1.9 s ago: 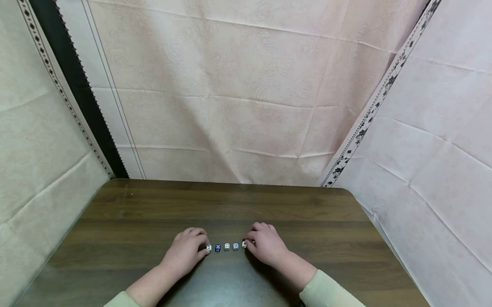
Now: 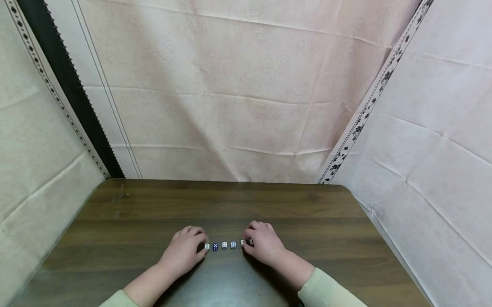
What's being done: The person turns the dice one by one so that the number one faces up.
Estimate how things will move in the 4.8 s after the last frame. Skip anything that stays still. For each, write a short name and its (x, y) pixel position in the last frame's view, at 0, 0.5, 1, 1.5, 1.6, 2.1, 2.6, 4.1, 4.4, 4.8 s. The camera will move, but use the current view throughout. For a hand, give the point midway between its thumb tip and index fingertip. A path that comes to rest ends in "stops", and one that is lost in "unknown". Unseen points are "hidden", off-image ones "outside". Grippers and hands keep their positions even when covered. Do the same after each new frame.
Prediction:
left hand: (206, 248) (206, 249) (206, 249) (207, 250) (207, 250) (206, 244) (207, 244) (209, 245) (212, 244) (219, 244)
right hand: (242, 243) (241, 243) (241, 244) (243, 243) (242, 244) (241, 239) (244, 239) (268, 242) stops

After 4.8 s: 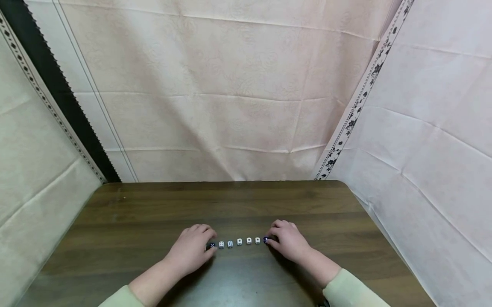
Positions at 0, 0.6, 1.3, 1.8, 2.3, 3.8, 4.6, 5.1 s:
left hand: (215, 243) (219, 243) (228, 245) stops

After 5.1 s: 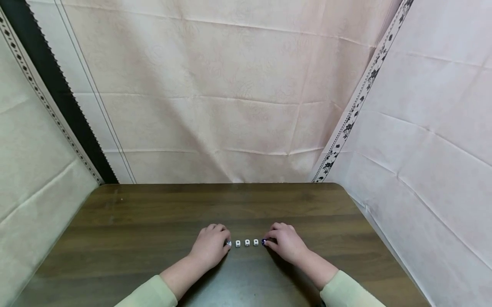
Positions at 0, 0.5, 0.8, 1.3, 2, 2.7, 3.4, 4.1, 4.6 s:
left hand: (228, 246) (227, 244) (228, 243) (228, 240) (227, 244) (226, 244) (213, 246) (217, 246) (219, 247)

